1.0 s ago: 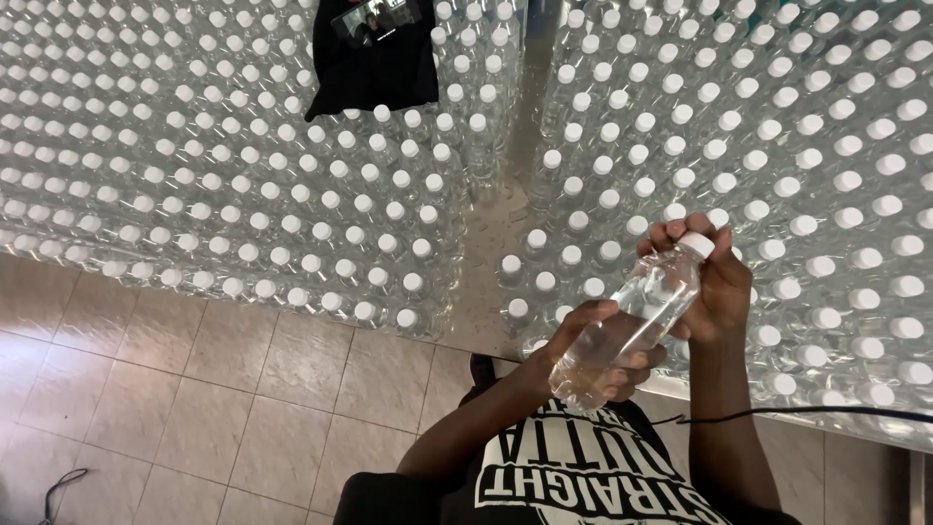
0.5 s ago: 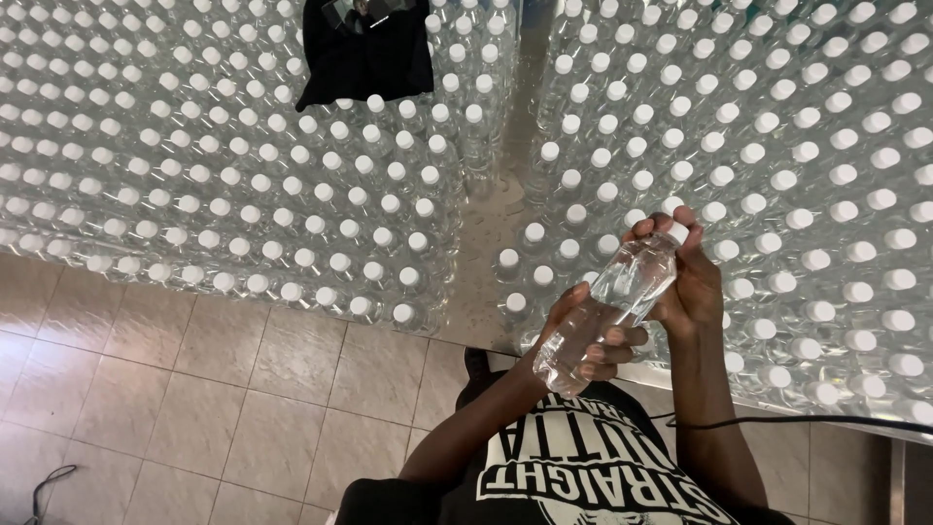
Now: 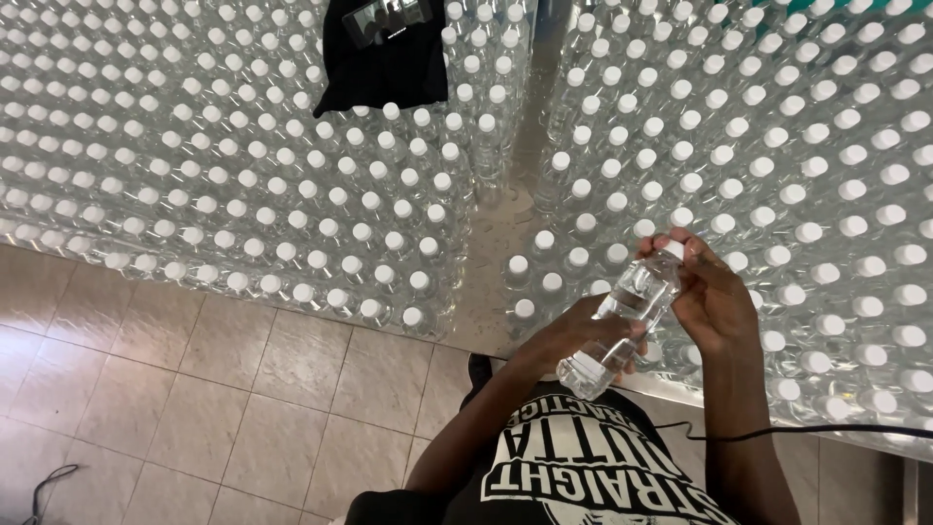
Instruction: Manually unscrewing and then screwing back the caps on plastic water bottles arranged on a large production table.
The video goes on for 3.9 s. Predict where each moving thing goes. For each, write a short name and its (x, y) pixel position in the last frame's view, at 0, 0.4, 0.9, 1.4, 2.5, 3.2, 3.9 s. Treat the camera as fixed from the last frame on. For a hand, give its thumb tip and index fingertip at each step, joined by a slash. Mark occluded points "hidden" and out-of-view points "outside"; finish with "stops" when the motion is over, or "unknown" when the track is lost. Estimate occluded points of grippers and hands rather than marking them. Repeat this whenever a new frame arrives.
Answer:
clear water bottle with white cap: (624, 318) (632, 316) (621, 312) (634, 269) (480, 175) stops
clear water bottle with white cap: (516, 277) (516, 277) (516, 277) (516, 277) (516, 277) (517, 275) (712, 324)
left hand: (631, 327)/(645, 320) (623, 296)/(660, 322) (629, 306)/(646, 313) (650, 314)/(606, 265) (470, 280)/(446, 242) (484, 289)/(470, 238) (750, 324)/(735, 305)
right hand: (687, 243)/(673, 232) (723, 238)/(700, 209) (680, 237)/(670, 226) (670, 221)/(657, 204) (476, 164)/(479, 152) (515, 273)/(523, 264) (762, 236)/(740, 220)

